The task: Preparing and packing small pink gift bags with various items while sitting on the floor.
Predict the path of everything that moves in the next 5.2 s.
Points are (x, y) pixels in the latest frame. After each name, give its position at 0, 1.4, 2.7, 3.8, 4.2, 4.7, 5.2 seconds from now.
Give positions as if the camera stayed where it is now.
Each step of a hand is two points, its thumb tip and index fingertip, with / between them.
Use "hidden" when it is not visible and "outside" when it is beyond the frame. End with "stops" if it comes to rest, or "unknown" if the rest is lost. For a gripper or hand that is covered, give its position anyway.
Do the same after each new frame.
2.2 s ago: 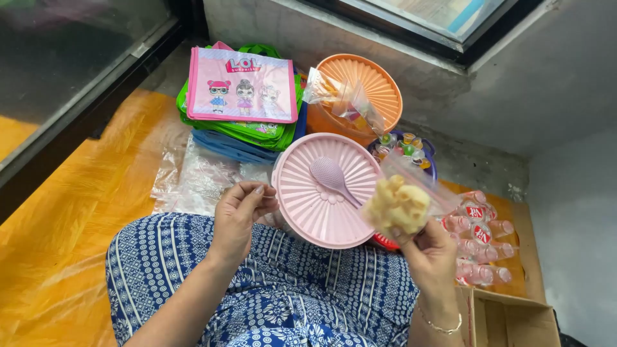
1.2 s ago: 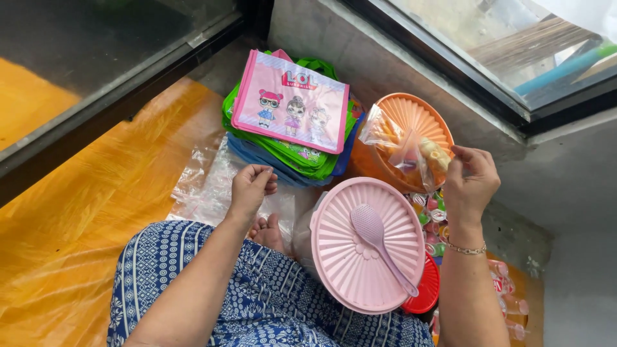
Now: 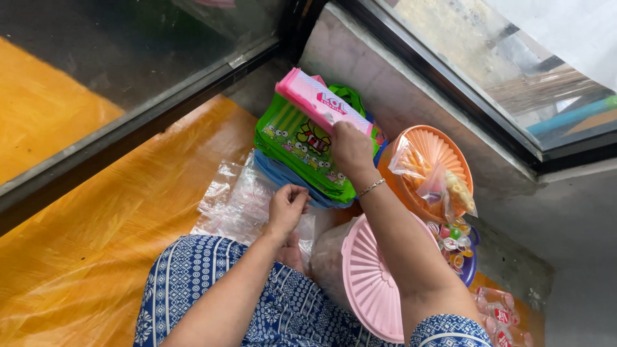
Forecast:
pink LOL Surprise gift bag: (323, 104) outside outside outside hidden hidden hidden
pink LOL Surprise gift bag: hidden (312, 286) (380, 287) (393, 294) (382, 288) (391, 299) (385, 306)
lilac plastic rice spoon: hidden (417, 289) outside stops
brown feather duster: hidden (447, 345) (447, 345) outside (342, 307) (346, 324) (404, 308)
left hand: (306, 193)/(307, 192) (269, 270)/(269, 252) (356, 312)/(333, 258) (319, 272)/(330, 273) (330, 320)/(319, 334) (349, 328)/(333, 342) (345, 318)/(323, 333)
right hand: (334, 132)/(337, 136) (410, 300)/(418, 297) outside outside outside outside outside

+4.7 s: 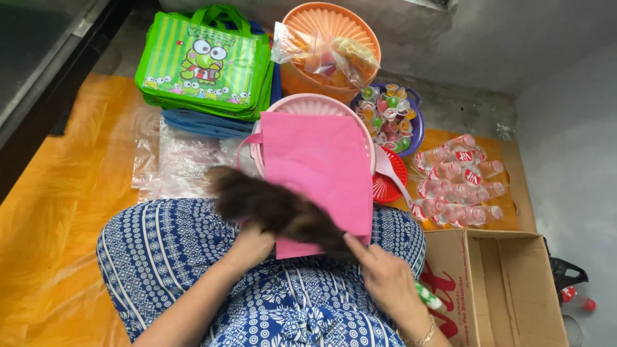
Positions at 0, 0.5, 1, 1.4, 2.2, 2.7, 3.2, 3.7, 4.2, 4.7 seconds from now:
pink LOL Surprise gift bag: hidden hidden hidden hidden (311, 160) (303, 162) (307, 160) (311, 156) (315, 154) (322, 116)
pink LOL Surprise gift bag: (316, 178) (309, 185) (311, 185) (313, 187) hidden hidden hidden hidden (333, 196) (333, 196)
brown feather duster: (304, 222) (359, 188) (365, 180) (337, 197) (528, 174) (369, 167) (357, 163) (328, 191) (445, 176) (402, 175)
left hand: (285, 217)/(277, 234) (275, 210)/(259, 229) (280, 216)/(283, 217) (279, 214)/(282, 219) (300, 221)/(311, 196) (310, 244)/(320, 198) (315, 245)/(323, 198) (311, 205)/(309, 200) (316, 186)/(305, 187) (272, 139)/(278, 145)
right hand: (371, 256)/(350, 234) (395, 245)/(386, 227) (397, 239)/(392, 216) (383, 246)/(373, 224) (493, 247)/(506, 235) (402, 228)/(395, 205) (390, 223)/(380, 197) (377, 249)/(364, 226) (442, 244)/(448, 232) (409, 249)/(413, 232)

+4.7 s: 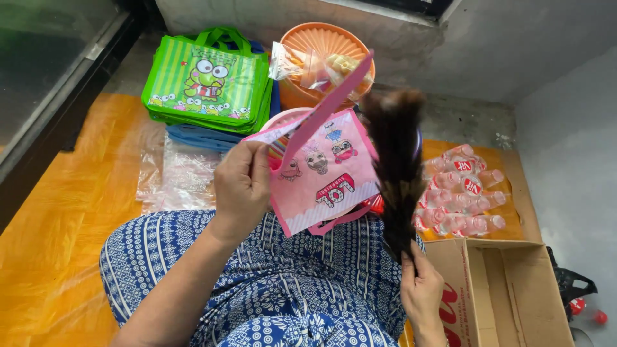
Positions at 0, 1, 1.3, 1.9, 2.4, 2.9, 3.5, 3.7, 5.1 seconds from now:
pink LOL Surprise gift bag: (307, 125) (317, 174) (317, 174) (317, 174) (317, 174) (307, 173) (298, 173) (309, 169) (313, 173)
pink LOL Surprise gift bag: (320, 175) (268, 184) (273, 176) (150, 118) (220, 94) stops
brown feather duster: (399, 183) (359, 187) (363, 184) (355, 183) (355, 187) (408, 187) (419, 186) (341, 203) (296, 209)
left hand: (264, 149)/(270, 155) (273, 196)/(260, 186) (256, 186)/(262, 172) (114, 166)/(106, 158) (223, 147)/(228, 152) (277, 186)/(262, 187) (274, 196)/(239, 172) (322, 250)/(312, 190) (276, 218)/(278, 206)
right hand: (406, 257)/(410, 239) (383, 250)/(381, 229) (393, 246)/(389, 230) (384, 246)/(379, 227) (384, 249)/(382, 231) (428, 242)/(428, 231) (437, 243)/(438, 225) (392, 266)/(382, 241) (359, 254)/(344, 231)

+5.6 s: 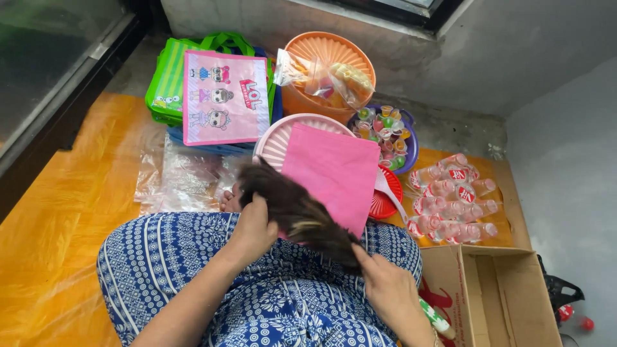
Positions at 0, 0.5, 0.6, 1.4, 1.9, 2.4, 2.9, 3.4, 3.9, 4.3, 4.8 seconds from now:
pink LOL Surprise gift bag: (328, 179) (322, 174) (322, 181) (379, 114) (317, 173) stops
brown feather duster: (308, 222) (311, 216) (347, 193) (480, 179) (371, 184) (449, 173) (366, 179) (379, 176) (359, 179) (375, 178) (352, 184)
left hand: (270, 221)/(271, 210) (270, 215)/(270, 204) (276, 209)/(276, 205) (304, 167)/(322, 155) (304, 228)/(312, 219) (307, 234)/(318, 212) (303, 235)/(321, 214) (298, 235)/(320, 216) stops
right hand: (366, 266)/(354, 242) (370, 263)/(354, 238) (389, 245)/(379, 226) (468, 251)/(478, 237) (407, 247)/(402, 226) (457, 245)/(458, 218) (400, 239)/(395, 220) (404, 238)/(398, 221) (388, 240)/(383, 221) (398, 241)/(394, 224) (383, 246)/(376, 226)

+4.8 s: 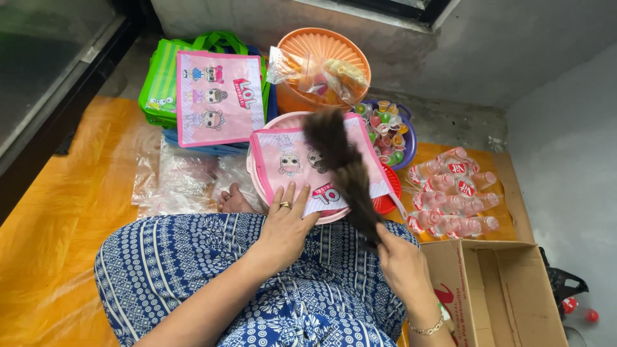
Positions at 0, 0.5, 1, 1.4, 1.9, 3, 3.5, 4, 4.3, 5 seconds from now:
pink LOL Surprise gift bag: (316, 168) (317, 167) (313, 167) (313, 165) (362, 135) (315, 158) (317, 159) (308, 145) (325, 125) (310, 137)
brown feather duster: (349, 181) (402, 173) (380, 178) (373, 192) (531, 175) (316, 200) (317, 192) (450, 195) (394, 206) (434, 239)
left hand: (294, 234)/(317, 214) (292, 233)/(318, 212) (293, 232)/(317, 215) (285, 235)/(315, 207) (314, 173)/(321, 153) (288, 199)/(284, 190) (289, 195)/(294, 179) (279, 186)/(285, 159) (278, 188)/(295, 163) (276, 191)/(291, 170)
right hand: (382, 243)/(374, 223) (419, 236)/(420, 217) (412, 234)/(407, 218) (409, 253)/(405, 235) (479, 255)/(483, 240) (355, 247)/(342, 235) (358, 236)/(348, 222) (438, 260)/(442, 241) (396, 267)/(398, 249) (423, 277)/(430, 257)

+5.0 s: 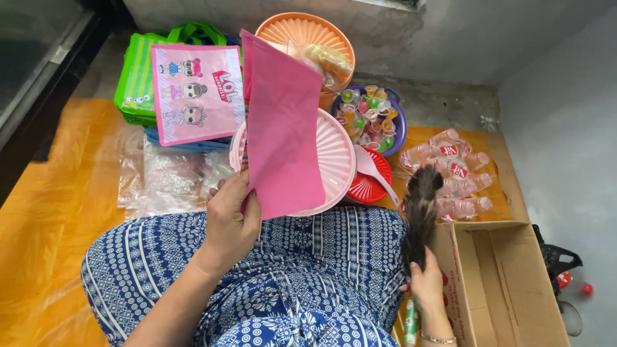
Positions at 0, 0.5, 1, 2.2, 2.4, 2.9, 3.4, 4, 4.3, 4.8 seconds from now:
pink LOL Surprise gift bag: (281, 130) (281, 133) (319, 139) (307, 158) (296, 159) (328, 162) (328, 159) (316, 163) (312, 163) (308, 219)
brown feather duster: (419, 227) (401, 218) (390, 215) stops
left hand: (250, 189)/(264, 167) (254, 193)/(266, 168) (297, 211)/(302, 193) (246, 193)/(217, 151) (240, 180)/(217, 150) (289, 194)/(301, 161) (292, 210)/(306, 177) (295, 210)/(300, 172) (292, 209)/(292, 169) (274, 196)/(267, 191)
right hand: (414, 264)/(421, 244) (387, 247)/(416, 231) (394, 226)/(396, 207) (366, 203)/(363, 198) (362, 214)/(356, 199) (334, 213)/(339, 182) (310, 186)/(322, 178) (312, 209)/(315, 203) (311, 198)/(315, 172) (370, 306)/(365, 286)

